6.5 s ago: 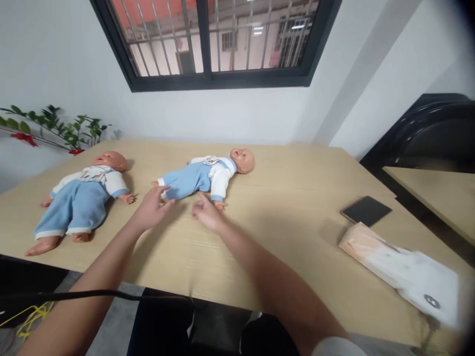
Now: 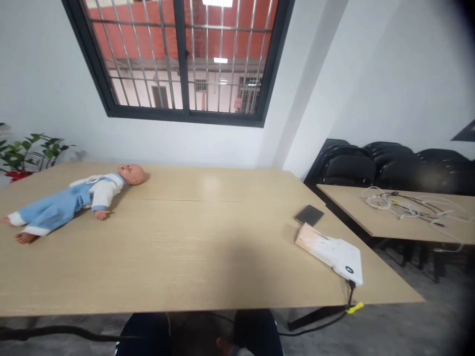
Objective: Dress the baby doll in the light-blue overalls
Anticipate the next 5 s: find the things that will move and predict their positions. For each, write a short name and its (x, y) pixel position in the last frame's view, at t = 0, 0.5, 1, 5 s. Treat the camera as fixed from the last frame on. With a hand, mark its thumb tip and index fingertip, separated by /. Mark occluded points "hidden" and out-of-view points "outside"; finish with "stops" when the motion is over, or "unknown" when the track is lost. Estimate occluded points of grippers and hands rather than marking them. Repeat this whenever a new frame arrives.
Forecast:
left hand: (212, 302)/(218, 308) outside (266, 329)/(265, 333) (269, 340)/(269, 345)

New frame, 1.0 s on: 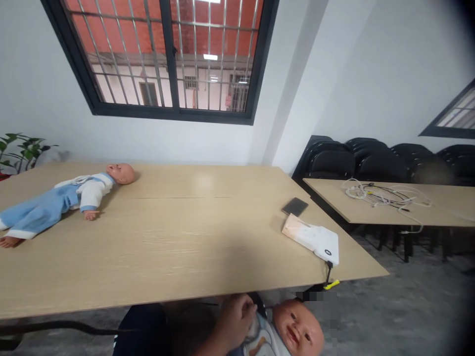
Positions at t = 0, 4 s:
baby doll with white top: (263, 343) outside
light-blue elephant overalls: (249, 346) outside
left hand: (255, 307)/(255, 311) (258, 316)/(258, 321)
right hand: (277, 327)/(279, 305) (264, 323)/(259, 317)

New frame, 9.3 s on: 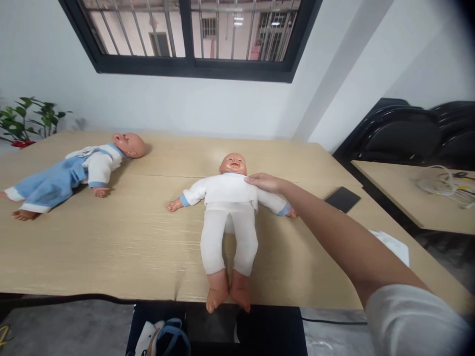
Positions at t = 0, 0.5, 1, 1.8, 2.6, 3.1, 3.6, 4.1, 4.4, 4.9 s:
baby doll with white top: (229, 206) (235, 183) stops
light-blue elephant overalls: (165, 340) outside outside outside (226, 352) (236, 300) (244, 257) (251, 259) (245, 254) (249, 269)
right hand: (245, 180)/(246, 185) outside outside outside (281, 294)/(279, 304) (260, 231)/(257, 239) (258, 192)/(256, 197) (271, 190)/(277, 193) (251, 190)/(244, 187) (226, 211)/(231, 216)

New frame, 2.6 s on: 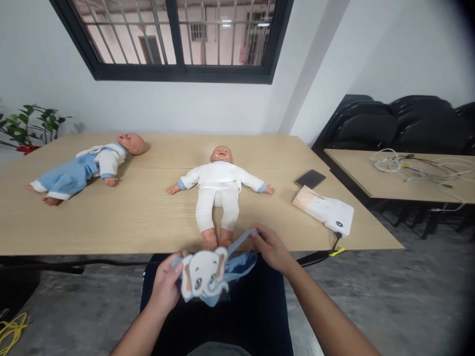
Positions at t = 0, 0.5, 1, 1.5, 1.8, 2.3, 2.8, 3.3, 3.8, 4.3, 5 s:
light-blue elephant overalls: (217, 275) (226, 254) (233, 227) (237, 223) (233, 224) (236, 234) (234, 239) (234, 248) (235, 244) (236, 243) (232, 241)
left hand: (182, 259)/(188, 265) (206, 212)/(206, 221) (206, 183)/(208, 189) (217, 170)/(214, 190) (203, 170)/(208, 179) (216, 204)/(213, 208) (207, 216)/(206, 225) (220, 236)/(219, 236) (222, 219)/(218, 222) (227, 223)/(226, 221) (215, 220)/(213, 222)
right hand: (250, 229)/(251, 239) (242, 200)/(240, 206) (241, 174)/(240, 178) (249, 169)/(253, 172) (234, 170)/(229, 169) (215, 188)/(220, 193) (216, 200)/(221, 208) (213, 207)/(214, 218) (242, 205)/(248, 207) (211, 191)/(217, 192) (213, 197)/(223, 202)

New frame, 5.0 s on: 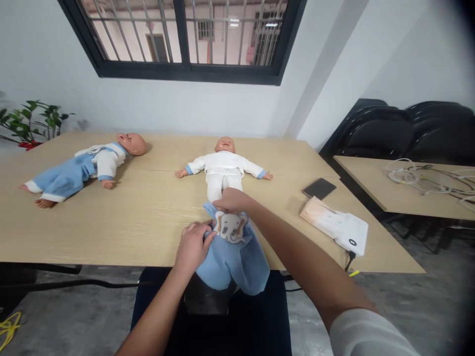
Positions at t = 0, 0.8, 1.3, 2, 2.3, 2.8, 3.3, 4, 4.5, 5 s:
light-blue elephant overalls: (232, 254) (230, 257) (224, 249) (225, 240) (225, 240) (216, 235) (217, 235) (226, 236) (227, 235) (227, 243)
left hand: (216, 232)/(213, 233) (210, 231)/(214, 222) (202, 219)/(203, 220) (204, 201)/(203, 197) (205, 199)/(205, 196) (200, 189)/(199, 188) (208, 206)/(209, 207) (213, 216)/(212, 215) (216, 197)/(212, 180) (210, 207)/(213, 204)
right hand: (214, 205)/(224, 211) (221, 221)/(225, 220) (220, 200)/(220, 203) (221, 195)/(222, 194) (224, 196)/(226, 196) (237, 195)/(238, 186) (242, 218)/(241, 221) (252, 218)/(246, 219) (244, 194)/(244, 193) (237, 199)/(238, 213)

